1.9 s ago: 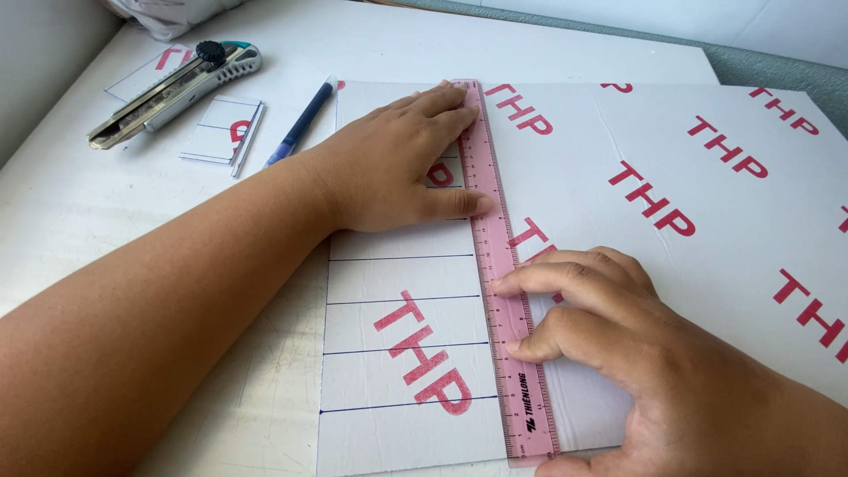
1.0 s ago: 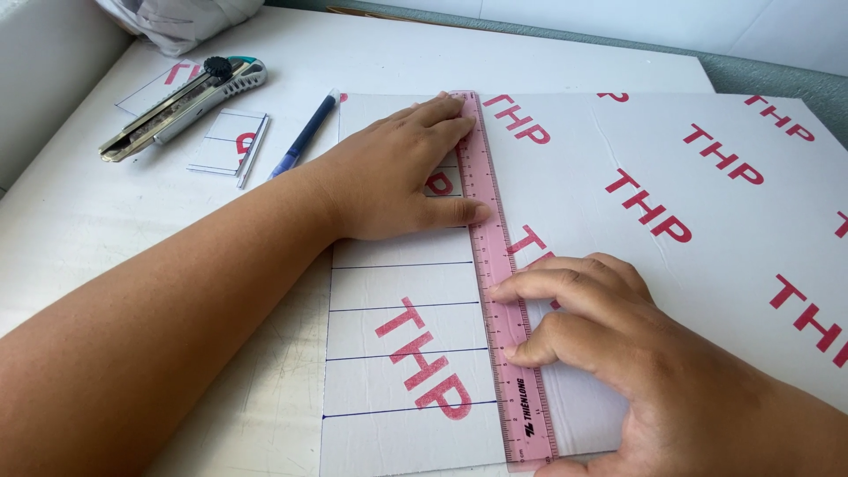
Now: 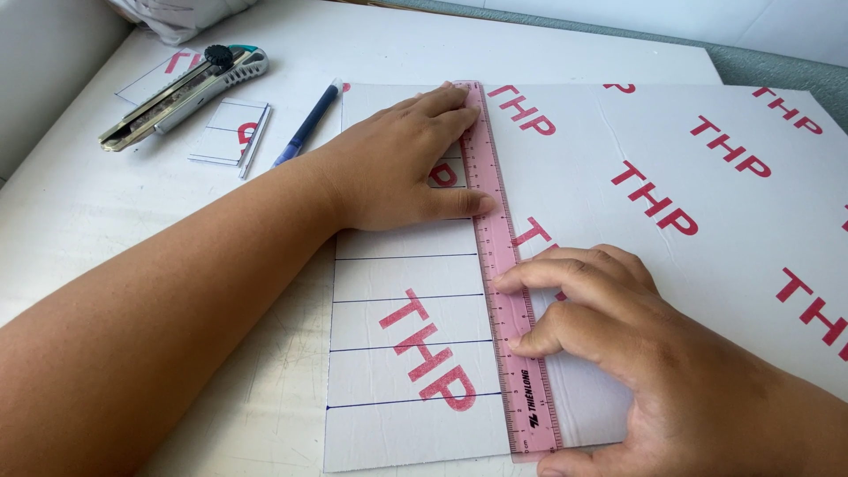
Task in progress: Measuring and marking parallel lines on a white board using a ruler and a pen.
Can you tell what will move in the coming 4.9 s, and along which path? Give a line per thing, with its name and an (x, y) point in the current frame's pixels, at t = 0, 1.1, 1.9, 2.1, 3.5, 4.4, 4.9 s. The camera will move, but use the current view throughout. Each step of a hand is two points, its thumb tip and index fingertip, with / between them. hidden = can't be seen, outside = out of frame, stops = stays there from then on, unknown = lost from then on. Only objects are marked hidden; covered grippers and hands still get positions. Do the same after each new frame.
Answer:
left hand: (489, 207)/(479, 108) (491, 204)/(478, 109) (489, 203)/(474, 106) (489, 203)/(475, 108) (486, 199)/(476, 95) (486, 201)/(474, 99) (486, 208)/(467, 159)
right hand: (528, 471)/(522, 362) (525, 471)/(522, 366) (528, 468)/(513, 365) (545, 471)/(523, 374) (547, 372)/(527, 369) (562, 408)/(522, 367) (529, 470)/(533, 370)

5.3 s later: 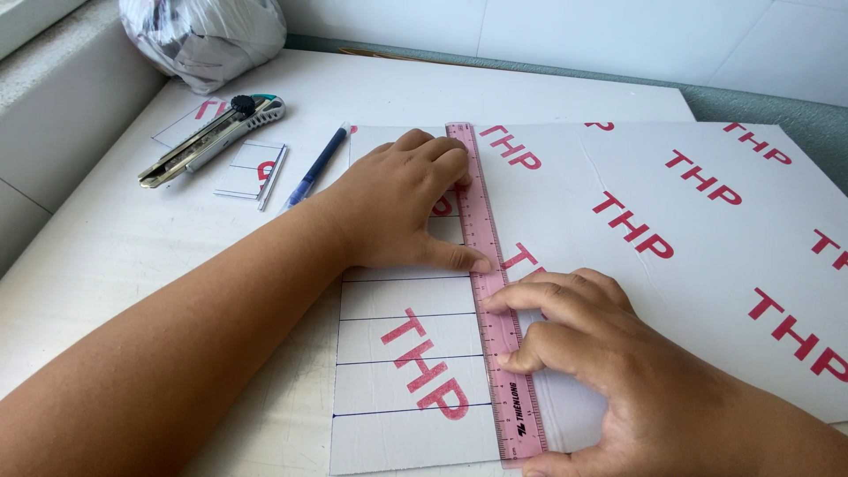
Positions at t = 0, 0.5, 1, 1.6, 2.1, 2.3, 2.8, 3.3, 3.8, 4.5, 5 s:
pink plastic ruler: (490, 288) (490, 284) (490, 285) (489, 283) (483, 246) stops
left hand: (483, 271)/(452, 192) (480, 312)/(459, 183) (478, 320)/(459, 184) (481, 247)/(464, 185) (480, 253)/(468, 110) (479, 254)/(461, 100) (481, 260)/(444, 142) (480, 261)/(441, 166) (479, 262)/(444, 165) (482, 265)/(443, 149) (484, 263)/(437, 132)
right hand: (515, 474)/(515, 379) outside/(513, 381) (526, 459)/(511, 377) (502, 214)/(502, 217) (503, 227)/(480, 192) (495, 230)/(472, 183) (492, 232)/(476, 192) stops

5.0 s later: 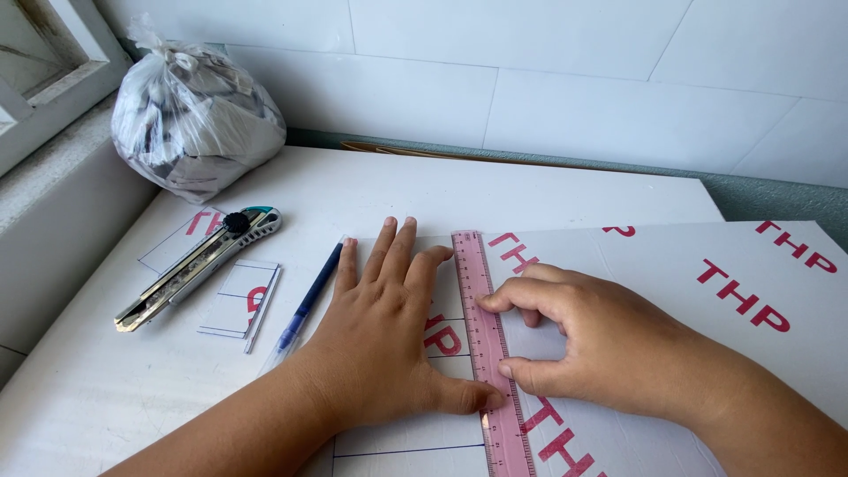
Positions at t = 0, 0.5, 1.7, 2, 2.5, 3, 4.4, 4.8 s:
pink plastic ruler: (496, 384) (495, 385) (498, 388) (498, 397) (510, 441) stops
left hand: (500, 406)/(444, 250) (499, 404)/(440, 253) (498, 399)/(449, 257) (500, 402)/(448, 255) (495, 408)/(477, 303) (504, 450)/(472, 319) outside/(467, 322) (498, 476)/(469, 321)
right hand: (506, 372)/(487, 313) (508, 370)/(486, 311) (508, 370)/(484, 309) (507, 370)/(479, 302) (511, 364)/(507, 343) (511, 382)/(501, 347) outside/(489, 349) outside/(492, 345)

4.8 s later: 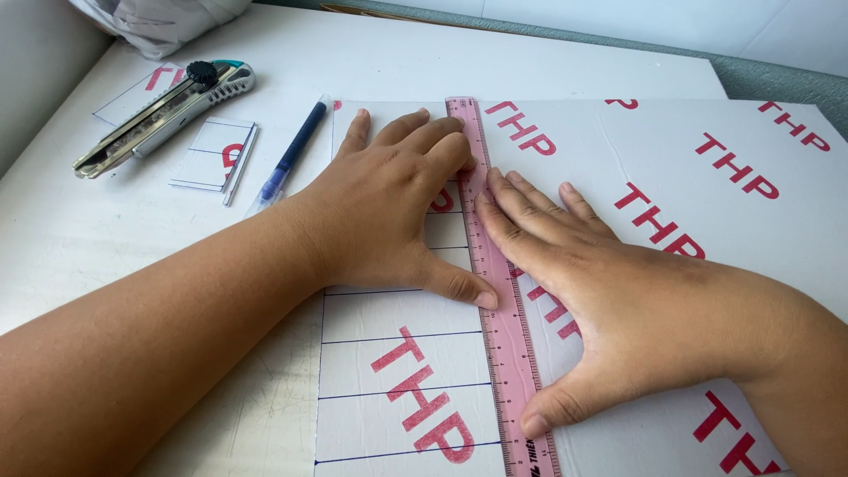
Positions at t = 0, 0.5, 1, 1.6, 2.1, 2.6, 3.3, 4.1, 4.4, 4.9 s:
pink plastic ruler: (497, 281) (497, 280) (497, 281) (496, 281) (496, 281) (494, 271) (494, 256) (493, 259) (493, 258) (496, 277)
left hand: (486, 312)/(462, 174) (485, 311)/(456, 181) (486, 310)/(460, 175) (486, 312)/(457, 176) (490, 299)/(463, 179) (494, 261)/(463, 138) (492, 259)/(472, 134) (491, 262)/(471, 136) (491, 262)/(470, 135) (492, 281)/(475, 141)
right hand: (524, 444)/(485, 195) (523, 443)/(486, 193) (525, 444)/(486, 191) (525, 445)/(486, 190) (524, 450)/(482, 190) (508, 377)/(478, 204) (505, 388)/(481, 204) (503, 390)/(480, 210) (502, 386)/(478, 213) (500, 376)/(477, 207)

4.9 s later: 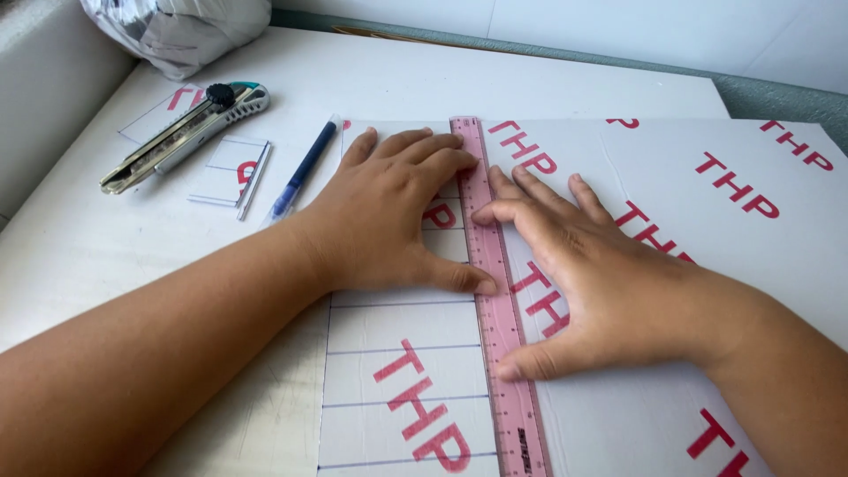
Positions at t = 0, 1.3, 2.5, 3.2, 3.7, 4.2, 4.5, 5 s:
pink plastic ruler: (494, 288) (495, 294) (495, 299) (499, 289) (527, 262) (566, 283) (572, 275) (559, 241)
blue pen: (305, 167) (305, 167) (305, 167) (305, 167) (305, 167) (305, 167) (305, 167) (315, 44)
large white board with red THP print: (587, 286) (587, 286) (587, 286) (587, 286) (618, 287) (638, 304) (625, 273) (621, 275)
left hand: (490, 292)/(476, 157) (486, 289)/(475, 156) (489, 259)/(468, 142) (365, 264)/(371, 182) (373, 290)/(370, 163) (372, 343)/(387, 188) (284, 173)/(274, 135) (279, 90)/(278, 73)
right hand: (497, 384)/(476, 221) (508, 434)/(478, 214) (530, 295)/(473, 238) (531, 294)/(487, 236) (555, 271)/(579, 237) (475, 241)/(474, 197) (500, 353)/(475, 206) (441, 195)/(459, 191)

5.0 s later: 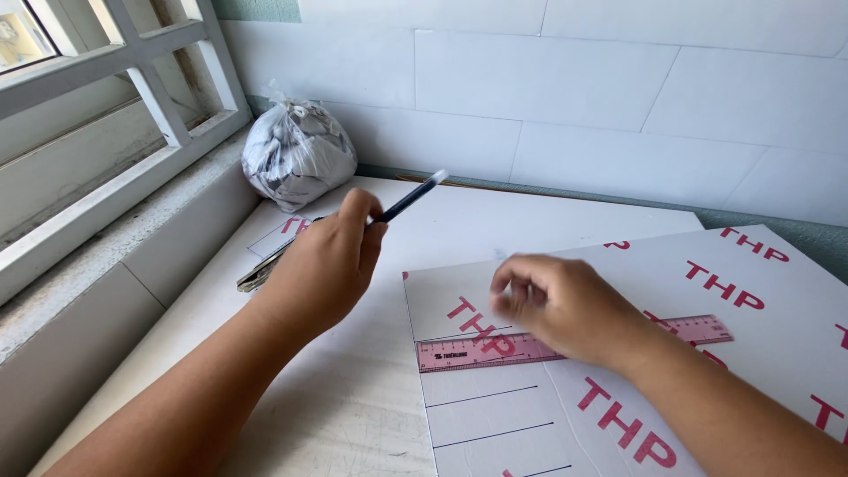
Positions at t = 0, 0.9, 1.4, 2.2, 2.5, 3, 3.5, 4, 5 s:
pink plastic ruler: (576, 342) (576, 342) (576, 342) (576, 342) (595, 367) (582, 362) (581, 355) (573, 337) (575, 342)
blue pen: (401, 204) (573, 275) (543, 292) (532, 348) (536, 346) (538, 376) (545, 373) (539, 370) (549, 366)
large white board with red THP print: (633, 371) (633, 371) (633, 371) (661, 415) (660, 423) stops
left hand: (375, 230)/(375, 220) (364, 264)/(381, 240) (367, 278)/(392, 254) (463, 355)/(476, 327) (472, 373)/(476, 333) (455, 379)/(479, 325) (446, 387)/(448, 343) (433, 369)/(432, 360) (428, 363)/(434, 354)
right hand: (483, 304)/(496, 301) (537, 241)/(521, 252) (509, 263)/(505, 282) (513, 319)/(519, 323) (509, 312)/(517, 312) (488, 375)/(489, 338) (499, 371)/(503, 345) (506, 360)/(498, 339) (514, 370)/(510, 332)

